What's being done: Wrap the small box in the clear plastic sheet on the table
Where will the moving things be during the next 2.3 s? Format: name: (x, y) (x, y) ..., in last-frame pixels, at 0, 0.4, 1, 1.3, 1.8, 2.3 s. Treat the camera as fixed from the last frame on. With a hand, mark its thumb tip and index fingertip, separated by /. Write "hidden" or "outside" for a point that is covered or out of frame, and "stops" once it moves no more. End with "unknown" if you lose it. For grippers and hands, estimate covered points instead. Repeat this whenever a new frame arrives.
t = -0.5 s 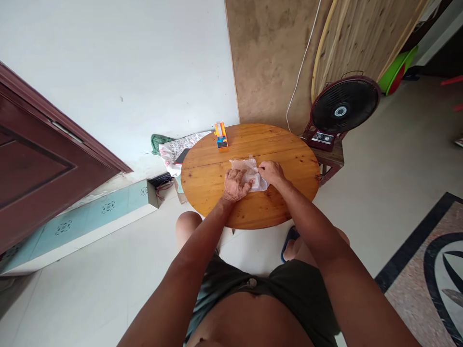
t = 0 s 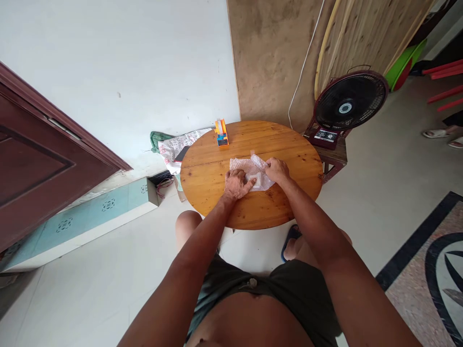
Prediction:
left hand: (254, 179)/(248, 177) (255, 178)/(249, 174) (253, 176)/(249, 175) (252, 179)/(248, 175) (253, 187)/(251, 179) (255, 214)/(253, 212)
right hand: (265, 167)/(265, 164) (258, 159)/(260, 161) (267, 163)/(271, 157) (269, 171)/(267, 165) (270, 177)/(269, 175) (269, 181)/(270, 177)

